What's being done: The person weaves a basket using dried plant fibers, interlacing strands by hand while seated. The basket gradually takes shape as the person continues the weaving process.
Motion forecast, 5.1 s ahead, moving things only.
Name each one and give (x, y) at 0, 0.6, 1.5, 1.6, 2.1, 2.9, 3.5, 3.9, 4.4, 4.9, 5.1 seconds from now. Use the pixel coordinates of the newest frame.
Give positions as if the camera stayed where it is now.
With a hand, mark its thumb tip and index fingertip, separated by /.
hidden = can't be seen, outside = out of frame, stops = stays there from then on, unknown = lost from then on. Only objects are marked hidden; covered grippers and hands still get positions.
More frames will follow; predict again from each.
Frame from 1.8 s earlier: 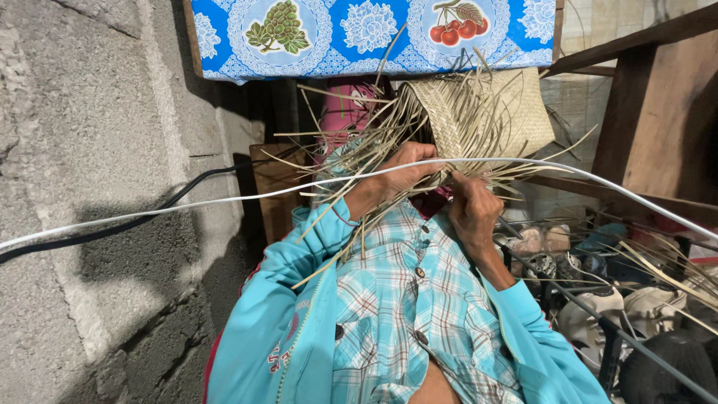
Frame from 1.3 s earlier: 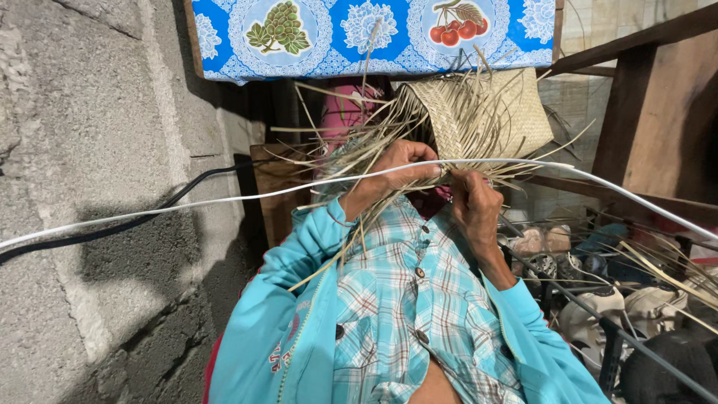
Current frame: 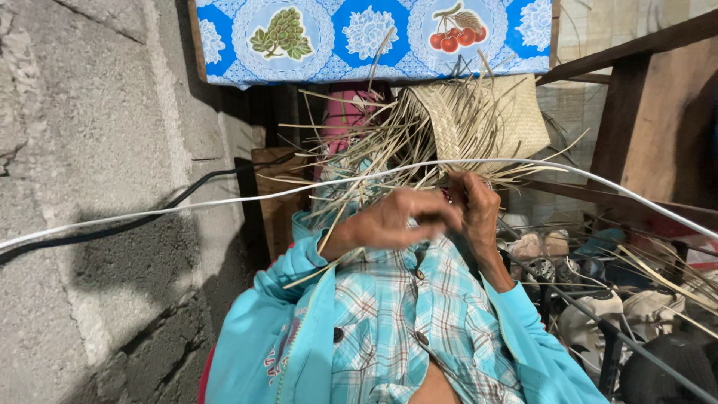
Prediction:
left hand: (437, 231)/(448, 227) (449, 201)/(447, 197) (433, 168)/(433, 167) (432, 167)/(432, 166) (435, 167)/(435, 166) (438, 167)/(436, 168) (444, 171)/(439, 168) (451, 169)/(439, 172) (448, 176)/(448, 177) (448, 176)/(441, 180) (454, 179)/(448, 183)
right hand: (446, 186)/(454, 176) (452, 186)/(455, 177) (460, 179)/(459, 177) (462, 179)/(462, 175) (462, 179)/(462, 177) (463, 177)/(463, 177) (460, 179)/(459, 178) (457, 186)/(457, 173) (460, 188)/(461, 175) (469, 205)/(458, 175) (468, 200)/(462, 178)

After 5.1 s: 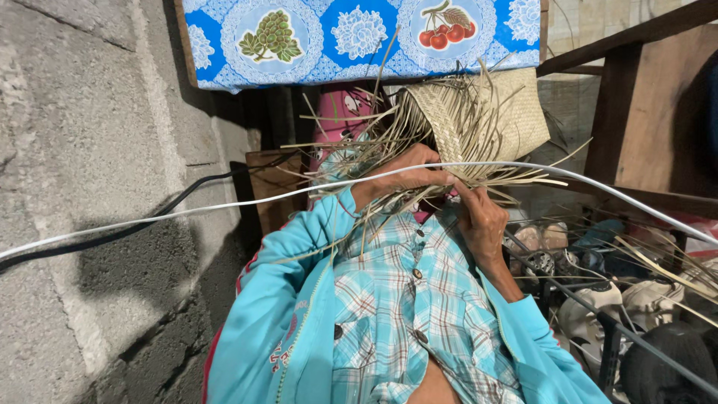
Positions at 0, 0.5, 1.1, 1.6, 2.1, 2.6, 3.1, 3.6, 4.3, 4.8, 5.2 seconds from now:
left hand: (450, 179)/(443, 183) (443, 173)/(439, 182) (444, 163)/(439, 174) (445, 160)/(432, 174) (447, 157)/(434, 166) (449, 161)/(436, 172) (448, 165)/(433, 174) (442, 166)/(436, 175) (453, 264)/(451, 261) (463, 313)/(478, 310) (432, 167)/(430, 166)
right hand: (464, 199)/(457, 178) (472, 217)/(467, 189) (521, 237)/(515, 212) (521, 244)/(516, 215) (577, 232)/(591, 213) (468, 199)/(459, 174) (467, 200)/(454, 174) (459, 185)/(454, 174) (452, 183)/(456, 170) stops

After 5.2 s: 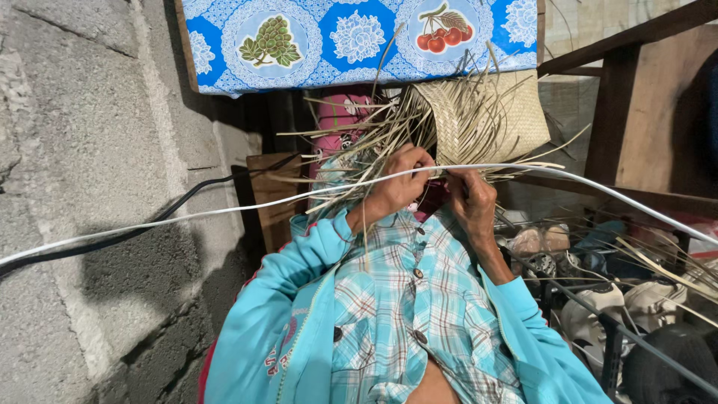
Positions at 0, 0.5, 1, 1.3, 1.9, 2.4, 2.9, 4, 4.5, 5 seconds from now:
left hand: (429, 166)/(428, 165) (434, 171)/(429, 168) (443, 167)/(427, 170) (442, 171)/(431, 170) (446, 180)/(435, 177) (447, 178)/(446, 181) (438, 164)/(436, 169) (440, 159)/(427, 170) (441, 158)/(432, 171) (444, 156)/(431, 165)
right hand: (450, 177)/(452, 168) (451, 176)/(452, 169) (451, 183)/(447, 170) (456, 187)/(450, 169) (462, 201)/(450, 173) (477, 219)/(464, 189) (555, 237)/(565, 215) (456, 193)/(446, 168) (457, 198)/(451, 169) (459, 190)/(448, 167)

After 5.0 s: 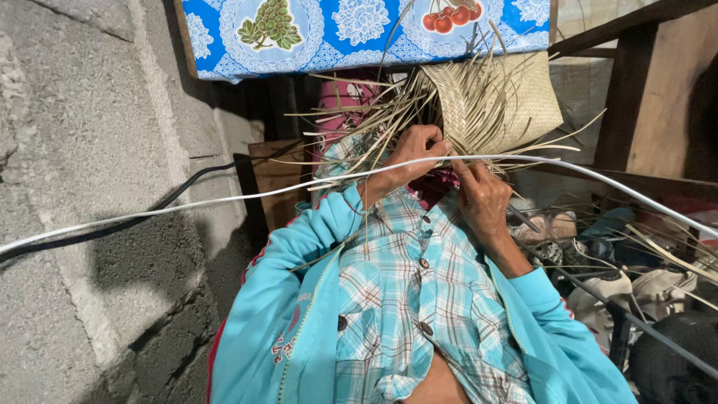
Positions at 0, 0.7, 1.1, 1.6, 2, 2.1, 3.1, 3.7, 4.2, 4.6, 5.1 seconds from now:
partly woven straw basket: (487, 107) (494, 108) (505, 104) (478, 96) (423, 88) (417, 88) (416, 96) (462, 102) (465, 100) stops
left hand: (450, 143)/(436, 152) (448, 153)/(446, 157) (451, 157)/(445, 154) (439, 181)/(432, 179) (371, 163)/(375, 160) (362, 161)/(365, 157) (368, 180)/(357, 175) (432, 204)/(426, 195) (435, 196)/(435, 189) (454, 236)/(443, 225) (419, 178)/(421, 156)
right hand: (466, 178)/(455, 155) (470, 173)/(464, 155) (479, 176)/(470, 157) (453, 174)/(446, 153) (397, 167)/(386, 145) (389, 165)/(378, 141) (385, 163)/(377, 136) (417, 159)/(417, 135) (422, 153)/(419, 135) (421, 150)/(416, 133) (424, 147)/(421, 133)

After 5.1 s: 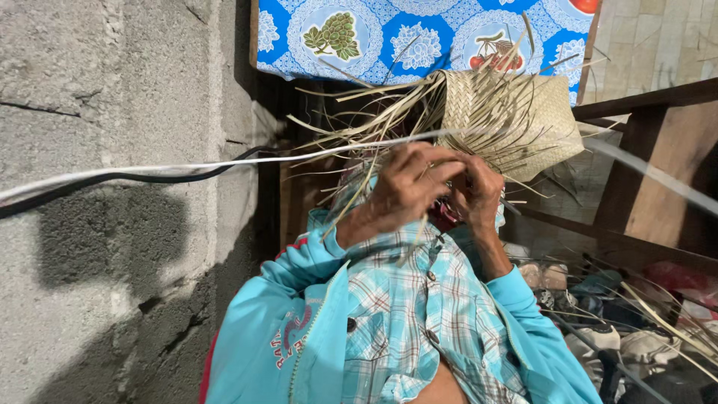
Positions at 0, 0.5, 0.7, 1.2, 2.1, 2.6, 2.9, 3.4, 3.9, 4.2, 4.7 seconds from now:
partly woven straw basket: (504, 123) (502, 121) (502, 120) (505, 121) (503, 122) (510, 122) (511, 123) (511, 122) (511, 124) (515, 124) (520, 125)
left hand: (450, 188)/(457, 167) (446, 233)/(451, 227) (439, 281)/(450, 286) (429, 156)/(445, 146) (460, 218)/(466, 222) (443, 160)/(439, 158) (451, 161)/(446, 159) (447, 165)/(445, 164) (442, 165)/(440, 162) (444, 162)/(445, 157) (442, 161)/(444, 155)
right hand: (453, 165)/(453, 151) (460, 167)/(455, 149) (459, 162)/(456, 150) (463, 165)/(460, 153) (458, 171)/(459, 156) (467, 172)/(466, 159) (468, 168)/(468, 161) (470, 174)/(470, 162) (465, 171)/(469, 165) (474, 169)/(475, 164) (481, 170)/(485, 167)

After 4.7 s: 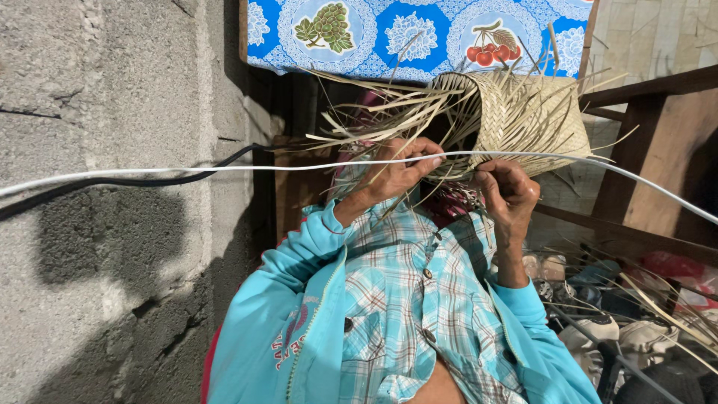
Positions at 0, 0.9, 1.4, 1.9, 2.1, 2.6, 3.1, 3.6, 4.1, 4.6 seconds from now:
partly woven straw basket: (521, 123) (512, 125) (509, 130) (506, 132) (505, 132) (505, 131) (509, 130) stops
left hand: (441, 161)/(442, 155) (456, 160)/(457, 148) (462, 162)/(429, 173) (459, 161)/(435, 175) (459, 159)/(440, 175) (459, 158)/(441, 176) (463, 174)/(452, 169) (471, 175)/(469, 163) (472, 177)/(474, 164) (472, 164)/(465, 169)
right hand: (481, 170)/(485, 167) (474, 190)/(467, 167) (487, 212)/(474, 184) (535, 241)/(531, 214) (545, 254)/(543, 223) (541, 261)/(541, 235) (674, 247)/(665, 241) (512, 192)/(507, 175) (506, 195)/(504, 182) (499, 210)/(495, 195)

